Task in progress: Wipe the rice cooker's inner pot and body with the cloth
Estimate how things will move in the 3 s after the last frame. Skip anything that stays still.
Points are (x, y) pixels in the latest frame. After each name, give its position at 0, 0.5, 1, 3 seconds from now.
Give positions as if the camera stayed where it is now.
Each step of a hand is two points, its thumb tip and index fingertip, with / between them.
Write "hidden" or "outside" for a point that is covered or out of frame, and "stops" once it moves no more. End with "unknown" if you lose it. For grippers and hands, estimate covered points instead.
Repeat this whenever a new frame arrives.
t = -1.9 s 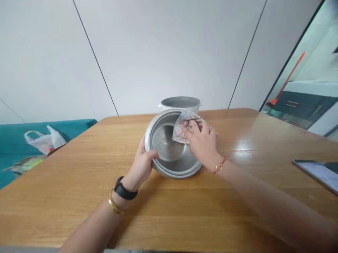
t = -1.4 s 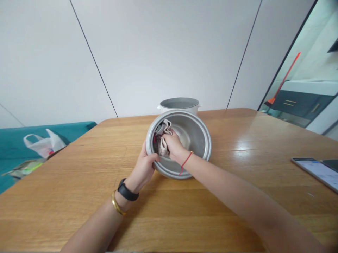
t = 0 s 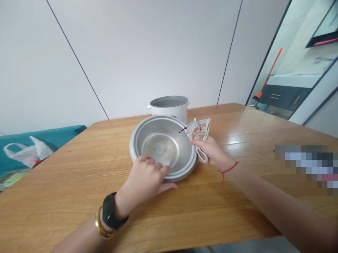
silver metal inner pot: (163, 148) (166, 135) (151, 137) (138, 111)
checked patterned cloth: (199, 135) (171, 101) (159, 109) (176, 102)
left hand: (174, 184)/(170, 177) (157, 127)/(155, 134) (149, 127)/(145, 119) (113, 103)/(127, 105)
right hand: (189, 142)/(189, 134) (171, 116)/(168, 99) (159, 129)/(154, 113) (171, 122)/(169, 104)

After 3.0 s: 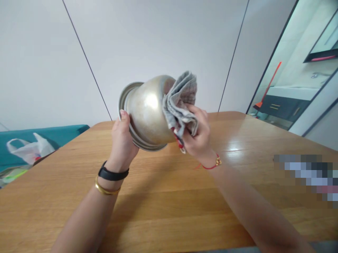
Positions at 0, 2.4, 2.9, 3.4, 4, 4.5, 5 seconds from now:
silver metal inner pot: (149, 114) (223, 125) (223, 124) stops
white rice cooker body: (173, 115) (173, 115) hidden hidden (164, 130) (171, 133) (172, 134)
checked patterned cloth: (181, 108) (193, 191) (193, 191) (187, 186) (191, 128) (191, 118) (191, 109)
left hand: (126, 106)/(137, 108) (164, 171)/(162, 147) unknown
right hand: (177, 126)/(176, 109) (236, 119)/(239, 122) unknown

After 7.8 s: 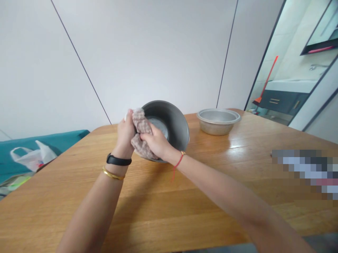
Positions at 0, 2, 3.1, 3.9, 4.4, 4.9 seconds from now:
silver metal inner pot: (218, 121) (218, 121) (162, 104) (186, 113) (210, 102) (212, 100)
white rice cooker body: hidden (167, 134) (166, 138) (187, 129) (210, 115) (212, 112)
checked patterned cloth: (142, 134) hidden (224, 163) stops

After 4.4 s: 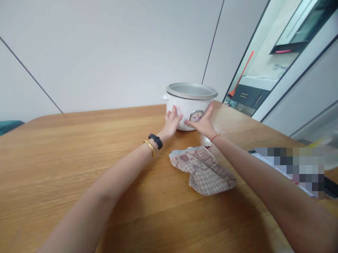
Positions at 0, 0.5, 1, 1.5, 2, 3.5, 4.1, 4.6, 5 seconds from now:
checked patterned cloth: (203, 169) (203, 169) (194, 135) (196, 136) (199, 138) (203, 141) stops
left hand: (182, 114)/(174, 106) (178, 132)/(174, 121) (102, 218)/(122, 209) (89, 203)/(104, 197) (80, 204)/(92, 198) (81, 194)/(93, 187) (84, 195)/(93, 192) stops
right hand: (185, 121)/(212, 103) (186, 134)/(195, 119) (200, 143)/(194, 137) unknown

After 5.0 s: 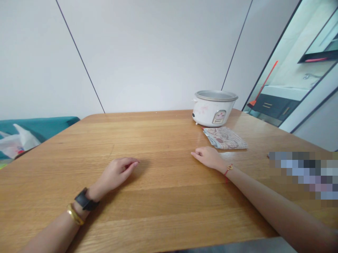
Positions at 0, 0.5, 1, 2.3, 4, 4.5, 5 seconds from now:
right hand: (192, 153)/(201, 160) (193, 153)/(201, 160) (192, 153)/(201, 160) (192, 153)/(201, 160) (178, 178)/(185, 183) stops

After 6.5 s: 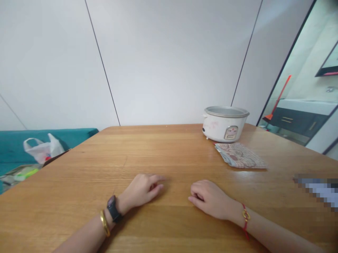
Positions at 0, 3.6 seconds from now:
silver metal inner pot: (227, 112) (129, 114)
white rice cooker body: (224, 126) (132, 127)
checked patterned cloth: (240, 156) (223, 151)
left hand: (161, 184)/(165, 180) (111, 116)/(104, 113)
right hand: (190, 196)/(198, 200) (214, 158)/(218, 152)

